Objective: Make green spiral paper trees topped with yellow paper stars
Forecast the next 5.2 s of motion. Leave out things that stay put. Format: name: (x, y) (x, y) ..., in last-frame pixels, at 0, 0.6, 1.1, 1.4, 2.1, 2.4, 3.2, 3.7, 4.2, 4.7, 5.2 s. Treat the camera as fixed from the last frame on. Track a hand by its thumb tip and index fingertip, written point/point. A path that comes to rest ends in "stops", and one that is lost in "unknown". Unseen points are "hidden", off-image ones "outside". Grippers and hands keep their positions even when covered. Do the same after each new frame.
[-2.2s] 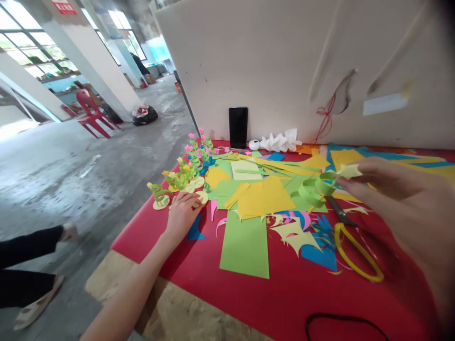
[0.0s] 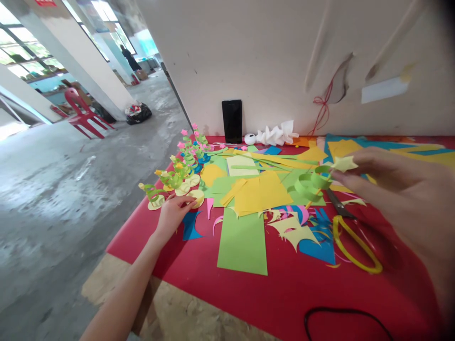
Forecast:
pale yellow paper circle: (196, 198) hidden hidden hidden (196, 198) (197, 199) (197, 199) (194, 197) (198, 199) (209, 201) hidden
right hand: (333, 174)/(342, 168) (330, 176)/(344, 169) (331, 175)/(342, 169) (329, 178)/(337, 172) (330, 178)/(337, 168) (328, 179)/(336, 170) (326, 179)/(332, 172) unknown

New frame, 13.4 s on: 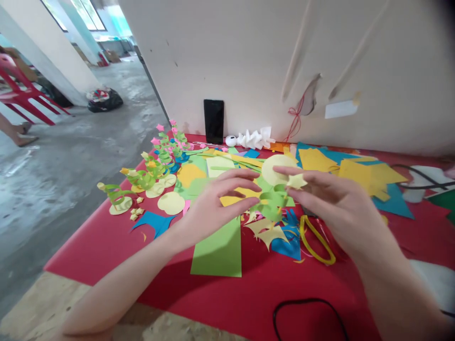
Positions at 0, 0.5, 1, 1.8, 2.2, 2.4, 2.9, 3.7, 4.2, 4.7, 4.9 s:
green spiral paper tree with yellow star: (276, 199) (263, 199) (263, 199) (264, 197) (240, 168) (238, 169) (243, 188) (242, 190) (265, 197) (271, 214) (274, 221)
pale yellow paper circle: (279, 171) (271, 175) (275, 174) (276, 174) (268, 175) (255, 193) (255, 196) (251, 196) stops
left hand: (260, 200)/(261, 196) (268, 212)/(261, 199) (264, 208)/(249, 200) (264, 206)/(261, 208) (243, 181)/(238, 183) (240, 179)/(235, 181) (237, 183)/(237, 175) (239, 183)/(238, 174) (249, 199)/(251, 203) (258, 215)/(260, 217) (263, 222)/(259, 227)
right hand: (288, 191)/(292, 191) (272, 198)/(275, 196) (273, 196)/(279, 196) (274, 198)/(274, 194) (267, 185)/(265, 178) (254, 189)/(252, 187) (254, 196)/(254, 188) (253, 205)/(255, 199) (199, 243)/(195, 222) unknown

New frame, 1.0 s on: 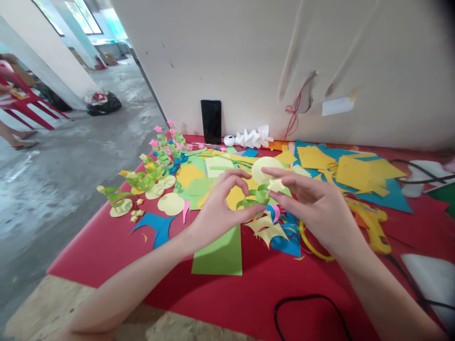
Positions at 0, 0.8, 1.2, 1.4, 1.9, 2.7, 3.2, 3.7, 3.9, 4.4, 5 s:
green spiral paper tree with yellow star: (260, 197) (261, 195) (238, 168) (236, 168) (242, 187) (241, 189) (263, 196) (270, 212) (273, 219) (259, 215) (274, 262)
pale yellow paper circle: (267, 172) (267, 171) (263, 174) (253, 191) (253, 194) (249, 195) stops
left hand: (262, 206)/(246, 199) (261, 205)/(259, 206) (241, 180)/(236, 182) (238, 178)/(234, 180) (236, 182)/(236, 174) (237, 182)/(236, 174) (248, 197)/(250, 202) (257, 213)/(259, 215) (262, 220)/(258, 225) (261, 224)/(256, 222) (263, 273)/(259, 273)
right hand: (270, 194)/(276, 193) (271, 196)/(270, 192) (265, 184)/(263, 176) (253, 188)/(251, 186) (253, 194)/(252, 187) (252, 204)/(254, 198) (198, 243)/(195, 222) unknown

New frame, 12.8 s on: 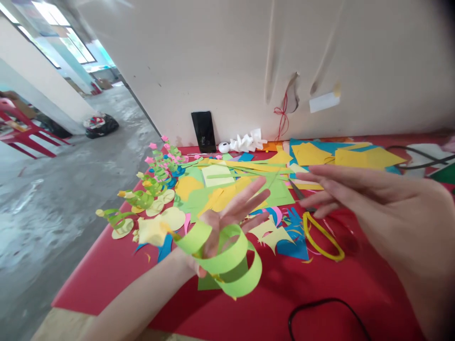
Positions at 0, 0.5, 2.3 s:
green spiral paper tree with yellow star: (213, 252) (209, 209) (255, 189)
left hand: (229, 228)/(235, 246) (216, 213)/(225, 209) (255, 191)/(253, 192)
right hand: (324, 182)/(310, 169) (290, 183)/(283, 168) unknown

